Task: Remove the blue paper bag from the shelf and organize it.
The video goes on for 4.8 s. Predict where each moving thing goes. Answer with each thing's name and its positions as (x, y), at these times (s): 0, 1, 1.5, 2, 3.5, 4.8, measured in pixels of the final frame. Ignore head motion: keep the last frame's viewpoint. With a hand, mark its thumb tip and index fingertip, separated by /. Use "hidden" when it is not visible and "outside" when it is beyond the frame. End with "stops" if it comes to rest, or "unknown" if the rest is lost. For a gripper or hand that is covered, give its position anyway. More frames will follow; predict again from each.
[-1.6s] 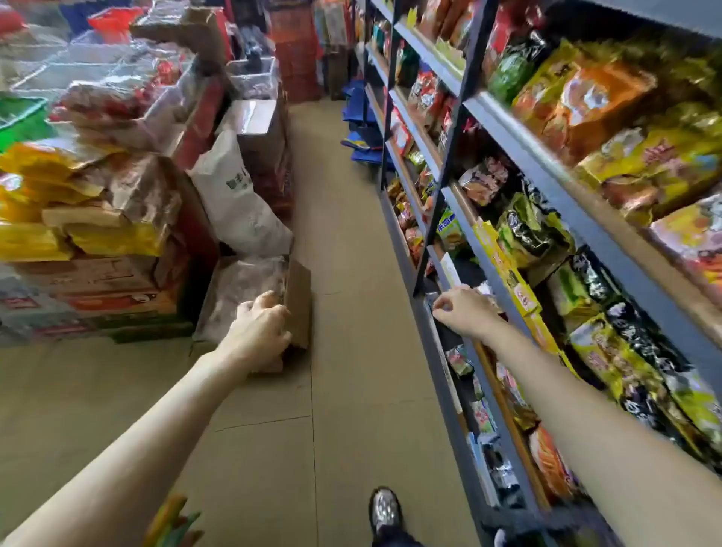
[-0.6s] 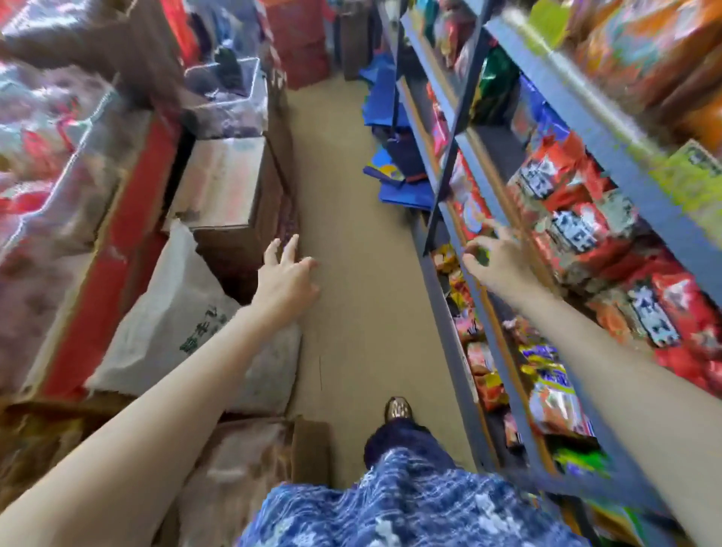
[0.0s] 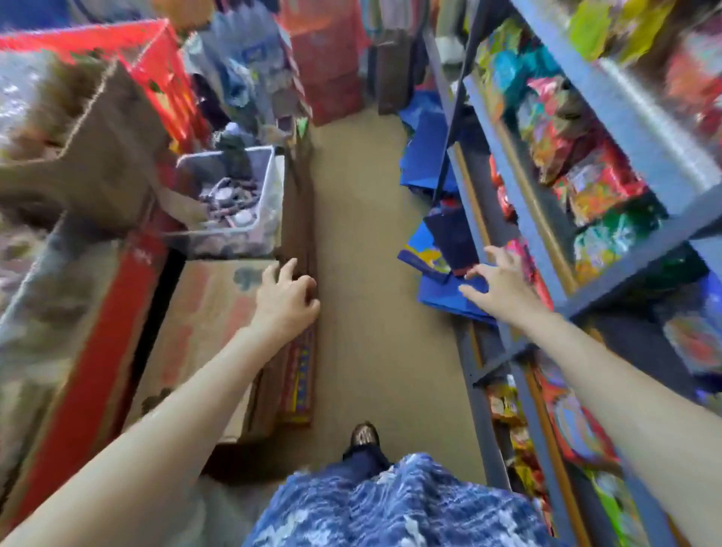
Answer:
large dark blue paper bag: (429, 147) (429, 147) (429, 147) (429, 147) (425, 136) (375, 112)
left hand: (312, 298)/(311, 285) (317, 49)/(317, 49) (359, 5)/(364, 8) (386, 3)/(386, 14) (400, 117)/(409, 114) (384, 98)/(390, 100)
right hand: (460, 285)/(464, 278) (391, 54)/(395, 58) (411, 21)/(411, 26) (406, 42)/(405, 50) (414, 141)/(422, 135) (373, 125)/(382, 123)

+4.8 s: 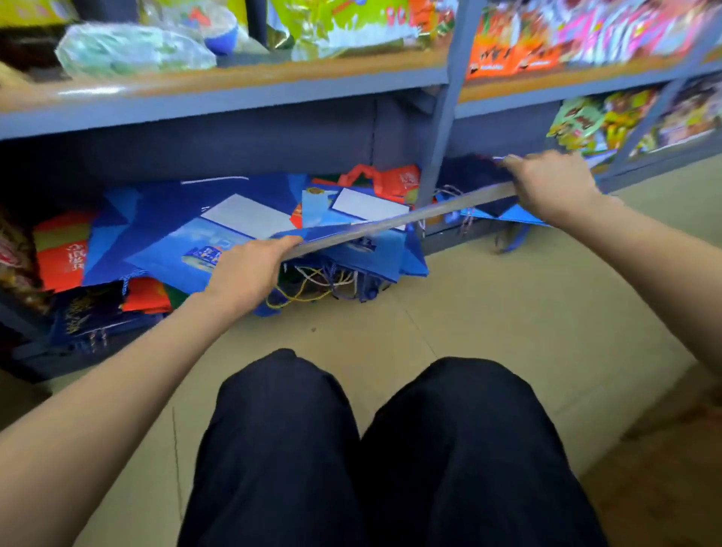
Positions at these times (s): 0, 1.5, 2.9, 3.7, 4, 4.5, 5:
large dark blue paper bag: (434, 210) (531, 308) (524, 306) (524, 306) (524, 306) (524, 306) hidden
stack of light blue paper bags: (361, 231) (361, 231) (375, 238) (360, 223) (351, 225) (235, 285) outside
light blue almond drink paper bag: (209, 242) (209, 242) (209, 242) (209, 242) (209, 242) (170, 256) (87, 304)
left hand: (269, 251)/(296, 225) (458, 364)/(460, 341) (344, 279)/(353, 253) (322, 247)/(312, 244) (312, 253)/(306, 252) (218, 336)/(221, 337) (14, 510)/(11, 517)
right hand: (521, 184)/(506, 160) (475, 350)/(493, 331) (409, 270)/(421, 266) (392, 250)/(398, 247) (381, 255)/(388, 243) (296, 278)/(270, 244) (106, 439)/(120, 370)

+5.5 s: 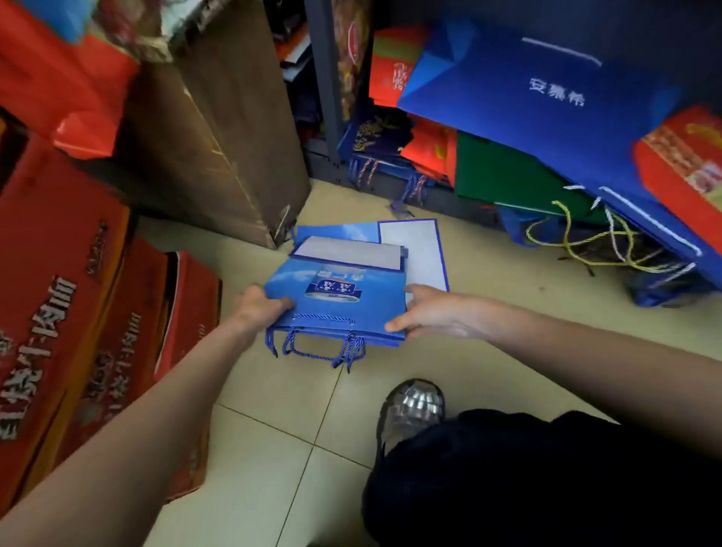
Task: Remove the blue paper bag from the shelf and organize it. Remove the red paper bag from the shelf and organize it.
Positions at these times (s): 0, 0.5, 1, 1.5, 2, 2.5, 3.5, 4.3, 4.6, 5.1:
stack of light blue paper bags: (338, 289) (336, 291) (323, 288) (302, 230) stops
light blue almond drink paper bag: (406, 246) (415, 261) (401, 252) (422, 183) (360, 243) (322, 317) (328, 319) stops
large dark blue paper bag: (666, 231) (666, 231) (666, 231) (666, 231) (666, 231) (666, 231) (666, 231) outside outside outside
left hand: (294, 300)/(272, 299) (361, 328)/(352, 288) (357, 347)/(353, 306) (391, 269)/(376, 217) (332, 233)/(325, 203) (270, 246)/(240, 203) (434, 211)/(441, 174) (483, 215)/(501, 191) (468, 191)/(503, 159) (677, 147)/(721, 139)
right hand: (388, 332)/(387, 310) (424, 295)/(448, 273) (416, 278)/(418, 248) (423, 172)/(443, 137) (358, 224)/(375, 157) (372, 288)/(397, 221) (543, 211)/(546, 161) (616, 184)/(598, 170) (630, 221)/(597, 202) outside

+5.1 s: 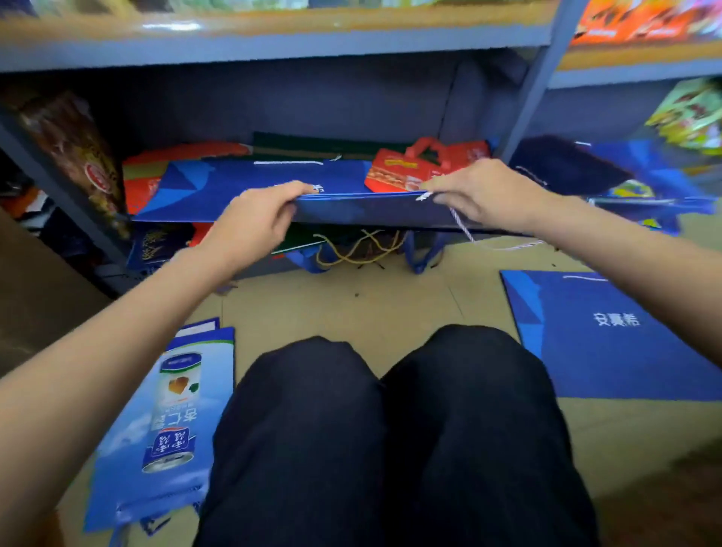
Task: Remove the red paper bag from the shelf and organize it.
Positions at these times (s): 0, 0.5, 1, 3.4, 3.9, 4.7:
large dark blue paper bag: (434, 208) outside (689, 273) (621, 320) (618, 322) (682, 314)
large dark blue paper bag: (254, 186) (254, 186) (254, 186) (254, 186) (254, 186) (298, 199)
left hand: (288, 200)/(309, 188) (571, 188)/(599, 181) (532, 224)/(550, 223) (545, 318)/(530, 295) (489, 282)/(493, 263) (278, 249)/(310, 223)
right hand: (436, 195)/(424, 191) outside/(703, 168) (652, 256)/(646, 257) (655, 366)/(667, 378) (573, 319)/(590, 321) (405, 229)/(418, 216)

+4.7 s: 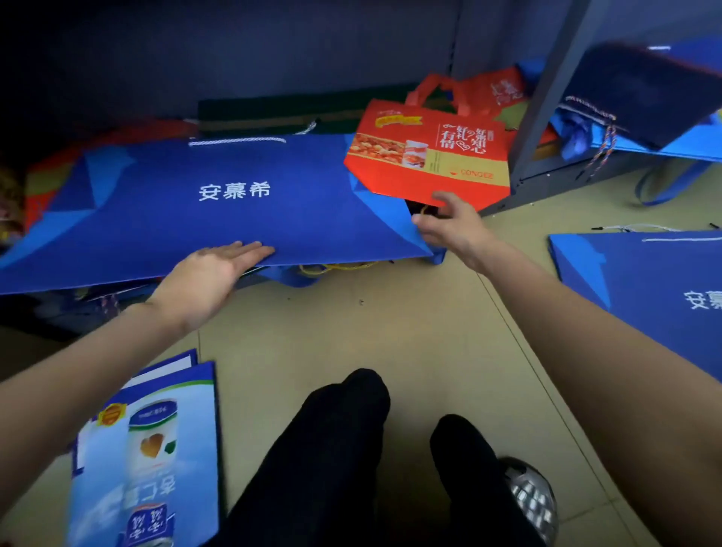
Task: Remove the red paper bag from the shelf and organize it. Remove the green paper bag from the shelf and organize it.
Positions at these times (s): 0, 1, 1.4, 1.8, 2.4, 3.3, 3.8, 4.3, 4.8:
large dark blue paper bag: (231, 209) (599, 293) (650, 333) (680, 324) outside outside stops
red congee gift bag: (431, 155) (431, 155) (431, 155) (431, 155) (431, 155) (442, 174) (643, 190) (707, 177) outside
green paper bag with gold stripe: (293, 111) (293, 111) (293, 111) (293, 111) (293, 111) (293, 111) (339, 205) (360, 192) (363, 194)
left hand: (224, 282)/(267, 235) (434, 309)/(461, 266) (484, 323)/(498, 288) (529, 327)/(514, 301) (486, 307)/(498, 285) (355, 247)/(352, 210) (396, 272)/(409, 222) (399, 277)/(451, 251) (374, 272)/(418, 241)
right hand: (410, 223)/(429, 197) outside (676, 309)/(703, 281) (563, 359)/(585, 320) (582, 342)/(589, 314) (506, 222)/(532, 186) outside outside outside

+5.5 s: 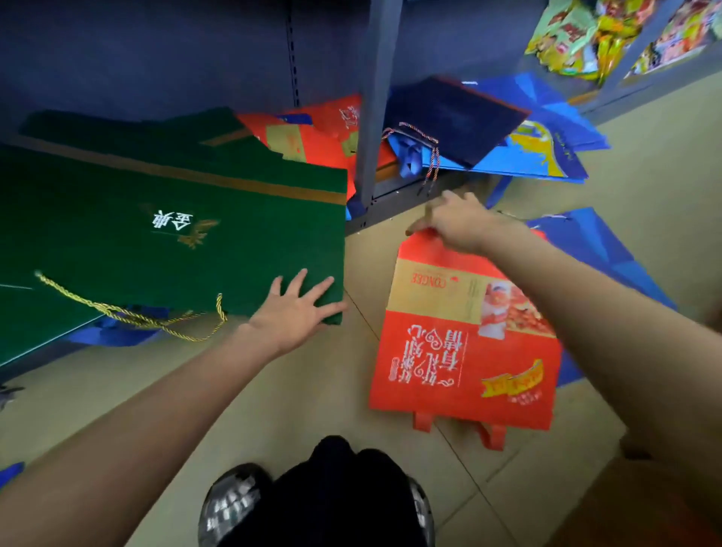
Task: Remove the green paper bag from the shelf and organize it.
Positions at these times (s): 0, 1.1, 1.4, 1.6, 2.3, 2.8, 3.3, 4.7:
red congee gift bag: (468, 333) (433, 388) stops
green paper bag with gold stripe: (180, 237) (148, 273) (456, 243) (563, 230) outside (514, 314) (519, 313) (449, 251)
left hand: (322, 317)/(347, 292) (177, 357)/(215, 312) (412, 278)/(470, 248) (533, 284)/(544, 256) (563, 175)/(572, 142) (437, 322)/(447, 287) (462, 308)/(444, 284) (237, 260)/(234, 219)
right hand: (445, 227)/(404, 227) (404, 282)/(413, 258) outside outside outside (537, 338)/(554, 318) (540, 364)/(572, 365) (291, 199)/(309, 180)

